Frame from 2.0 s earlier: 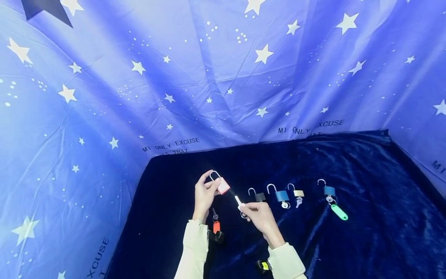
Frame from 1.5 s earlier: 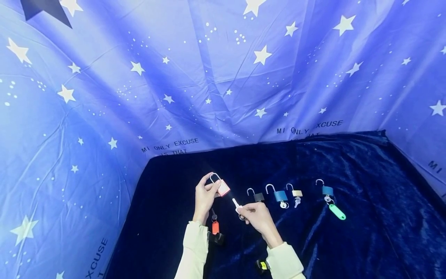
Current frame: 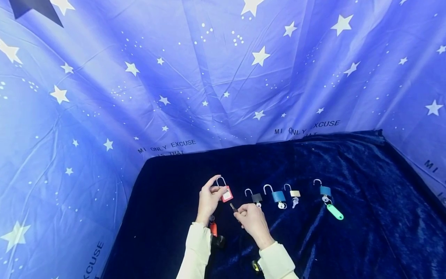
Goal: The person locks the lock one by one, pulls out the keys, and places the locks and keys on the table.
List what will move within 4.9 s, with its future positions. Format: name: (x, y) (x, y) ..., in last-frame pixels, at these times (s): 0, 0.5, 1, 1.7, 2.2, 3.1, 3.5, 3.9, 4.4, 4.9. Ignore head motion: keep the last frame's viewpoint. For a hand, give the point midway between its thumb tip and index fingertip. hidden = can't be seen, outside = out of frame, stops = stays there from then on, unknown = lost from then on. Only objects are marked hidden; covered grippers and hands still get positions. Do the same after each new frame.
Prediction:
silver key with ring: (234, 208) (234, 209) (234, 210) (234, 209) (234, 212) (241, 219) stops
left hand: (229, 182) (230, 182) (230, 183) (229, 184) (225, 181) (246, 184) (256, 189) (258, 194) (261, 197) (260, 198)
right hand: (241, 216) (243, 215) (244, 215) (243, 215) (244, 217) (263, 204) (269, 200) (266, 202) (265, 207) (264, 207)

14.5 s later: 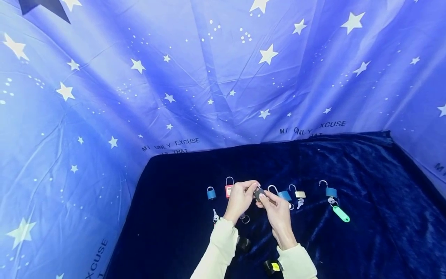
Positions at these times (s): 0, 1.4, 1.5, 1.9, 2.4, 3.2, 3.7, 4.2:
right hand: (267, 193) (266, 204) stops

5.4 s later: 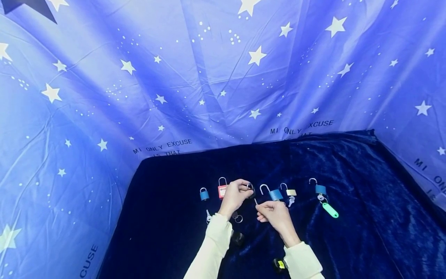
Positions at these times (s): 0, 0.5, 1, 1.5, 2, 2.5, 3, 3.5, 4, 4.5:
left hand: (257, 189) (258, 189) (256, 188) (256, 187) (256, 187) (257, 187) (257, 186) (263, 187) (269, 191) (275, 194)
right hand: (263, 209) (263, 208) (263, 208) (264, 208) (264, 208) (264, 207) (268, 205) (279, 198) (282, 196) (283, 197)

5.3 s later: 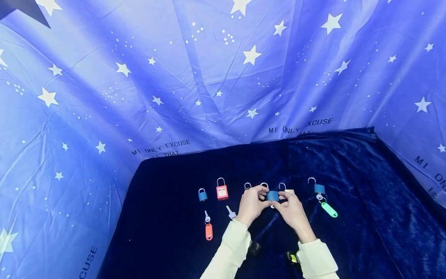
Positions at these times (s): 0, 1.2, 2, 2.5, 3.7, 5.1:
left hand: (277, 197) (273, 194) (270, 190) (268, 190) (266, 184) (263, 183)
right hand: (283, 199) (281, 198) (279, 191) (276, 192) stops

